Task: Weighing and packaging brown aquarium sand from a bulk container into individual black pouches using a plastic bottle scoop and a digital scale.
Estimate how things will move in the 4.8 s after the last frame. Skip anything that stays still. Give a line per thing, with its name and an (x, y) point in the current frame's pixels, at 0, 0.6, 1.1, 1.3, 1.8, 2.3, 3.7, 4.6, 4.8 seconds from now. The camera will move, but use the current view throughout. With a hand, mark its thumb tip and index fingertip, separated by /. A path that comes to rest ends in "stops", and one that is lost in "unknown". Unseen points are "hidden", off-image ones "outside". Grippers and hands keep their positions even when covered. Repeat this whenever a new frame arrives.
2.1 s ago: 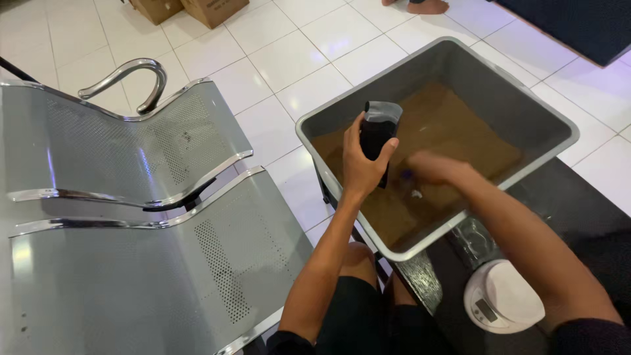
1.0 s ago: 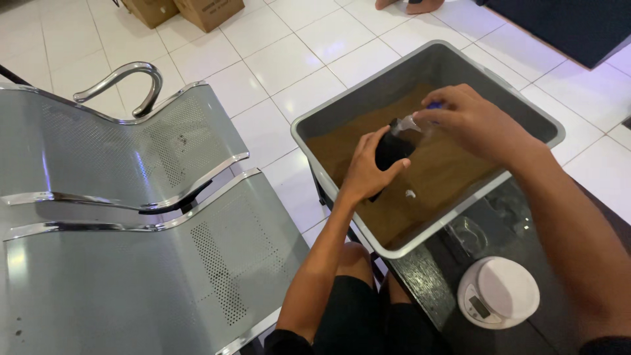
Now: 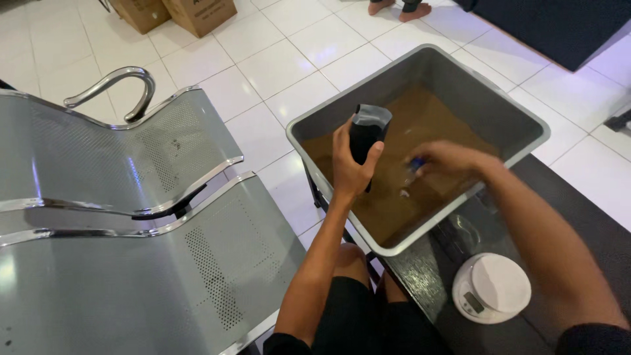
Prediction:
black stand-up pouch: (367, 137) (384, 150) (373, 139) (371, 139) (380, 147) (385, 158) (373, 147) stops
plastic bottle scoop with blue cap: (411, 174) (406, 118) (417, 129) (421, 132) (429, 140) (414, 120) (424, 142) (443, 154) (392, 204)
left hand: (381, 143)/(354, 114) (401, 158)/(377, 123) (389, 149)/(359, 118) (385, 146)/(357, 117) (390, 156)/(370, 119) (402, 167)/(381, 129) (386, 154)/(364, 119) (390, 156)/(369, 123) (390, 156)/(370, 122)
right hand: (414, 173)/(408, 164) (437, 125)/(417, 108) (397, 144)/(392, 133) (388, 155)/(382, 144) (434, 144)/(430, 129) (433, 126)/(423, 106) (440, 148)/(433, 133) (454, 147)/(448, 143) (404, 209)/(393, 199)

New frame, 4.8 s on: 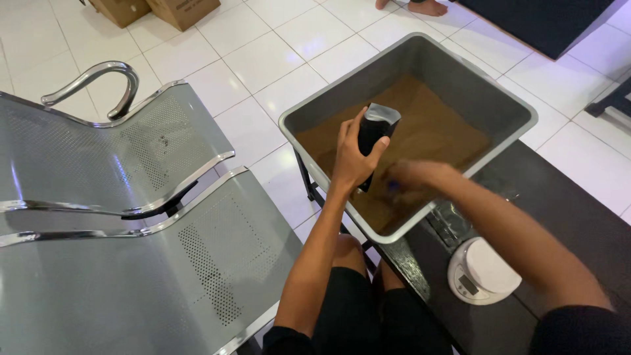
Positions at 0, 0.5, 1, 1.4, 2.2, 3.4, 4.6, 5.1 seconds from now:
black stand-up pouch: (375, 135) (378, 136) (383, 145) (377, 138) (370, 129) (374, 134) (504, 256) (492, 255)
plastic bottle scoop with blue cap: (388, 192) (417, 159) (403, 110) (412, 101) (383, 198) (417, 143) (369, 188) (369, 188)
left hand: (387, 142)/(366, 109) (391, 143)/(370, 110) (397, 149)/(380, 114) (391, 143)/(371, 110) (380, 132)/(359, 106) (388, 140)/(365, 109) (503, 236)/(510, 230) (422, 225)/(426, 227)
right hand: (401, 196)/(390, 187) (426, 163)/(416, 150) (429, 114)/(413, 98) (438, 103)/(427, 91) (391, 205)/(378, 197) (439, 145)/(433, 129) (520, 275)/(522, 275) (564, 310)/(557, 304)

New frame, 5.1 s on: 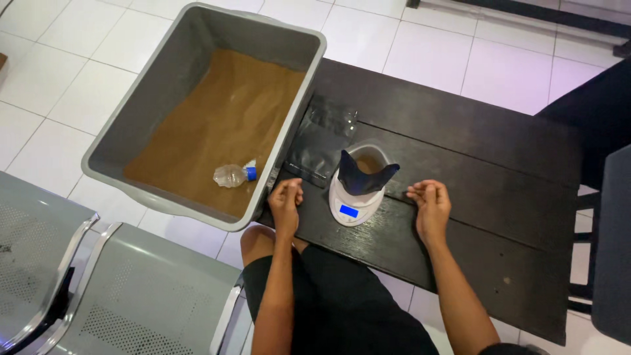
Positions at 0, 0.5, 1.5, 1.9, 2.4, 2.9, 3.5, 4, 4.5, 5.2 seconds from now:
black stand-up pouch: (365, 175) (365, 175) (293, 157) (269, 155) (290, 160) (361, 172) (359, 175) (359, 175) (320, 161) (272, 161)
left hand: (294, 182)/(300, 181) (294, 183)/(299, 181) (285, 174)/(287, 178) (274, 174)/(279, 171) (274, 174)/(276, 164) (335, 169)/(339, 163) (304, 179)/(306, 168) (318, 177)/(315, 166) (309, 173)/(309, 175) (273, 176)/(278, 176)
right hand: (432, 184)/(426, 182) (421, 184)/(415, 183) (315, 184)/(332, 146) (285, 174)/(292, 135) (326, 171)/(325, 162) (377, 184)/(379, 183) (408, 187)/(403, 176) (384, 193)/(391, 180) (353, 189)/(361, 167) (310, 179)/(319, 148)

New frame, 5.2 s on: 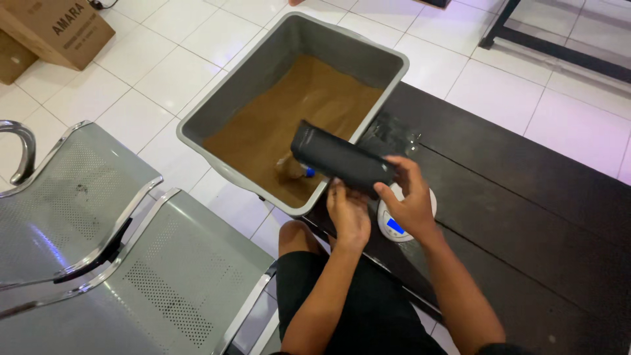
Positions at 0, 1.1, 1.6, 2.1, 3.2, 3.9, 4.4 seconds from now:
black stand-up pouch: (342, 161) (419, 198) (419, 198) (419, 198) (425, 207) (437, 221) (458, 232)
left hand: (339, 174)/(344, 175) (389, 190)/(393, 172) (390, 189)/(393, 172) (394, 193)/(396, 177) (430, 210)/(419, 200) (446, 216)/(442, 208) (473, 226)/(469, 219)
right hand: (375, 183)/(390, 158) (440, 218)/(449, 207) (441, 221)/(447, 210) (438, 223)/(446, 212) (425, 215)/(437, 205) (445, 213)/(451, 217) (470, 224)/(471, 232)

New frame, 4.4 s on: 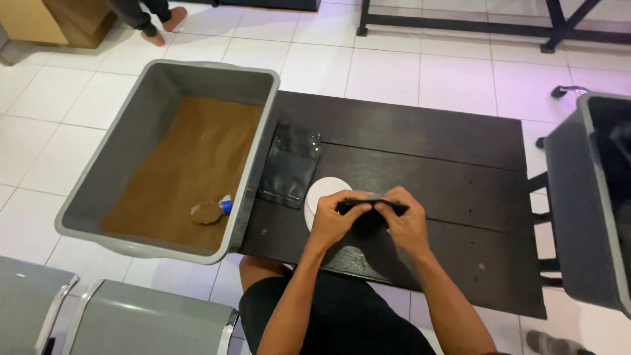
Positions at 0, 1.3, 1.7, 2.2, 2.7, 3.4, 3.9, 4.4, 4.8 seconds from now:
black stand-up pouch: (371, 213) (418, 215) (433, 219) (438, 221) (436, 216) (437, 220) (460, 165) (476, 125) (479, 118)
left hand: (373, 205)/(368, 200) (425, 206)/(424, 202) (440, 207)/(435, 205) (439, 206)/(444, 200) (437, 206)/(438, 203) (432, 229)/(418, 190) (445, 179)/(436, 154) (457, 151)/(451, 122) (453, 166)/(435, 137)
right hand: (375, 202)/(380, 208) (412, 224)/(433, 204) (408, 231)/(436, 213) (419, 236)/(443, 213) (440, 208)/(445, 209) (422, 244)/(451, 216) (452, 179)/(472, 167) (467, 146)/(486, 137) (490, 150)/(515, 132)

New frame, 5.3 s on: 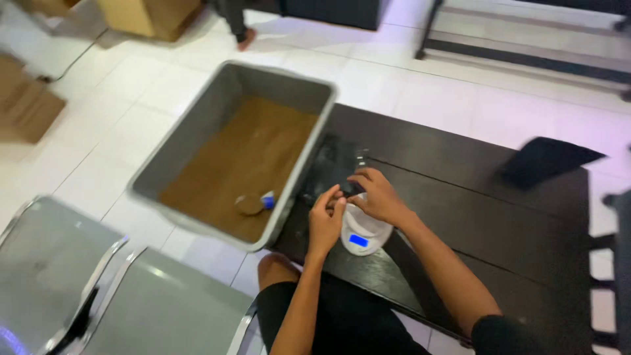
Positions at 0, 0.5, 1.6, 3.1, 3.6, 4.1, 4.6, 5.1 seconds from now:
black stand-up pouch: (333, 168) (333, 168) (330, 175) (310, 211) (315, 215) (337, 218) (350, 201) (362, 211)
left hand: (342, 200)/(338, 187) (312, 224)/(310, 214) (306, 222)/(303, 213) (339, 227)/(331, 215) (338, 231)/(332, 226) (349, 239)/(337, 244) (382, 235)/(383, 230) (334, 198)/(322, 179)
right hand: (350, 200)/(349, 180) (325, 205)/(326, 195) (323, 203)/(327, 157) (334, 242)/(338, 219) (342, 233)/(341, 228) (376, 237)/(375, 239) (379, 255)/(382, 248) (402, 267)/(387, 230)

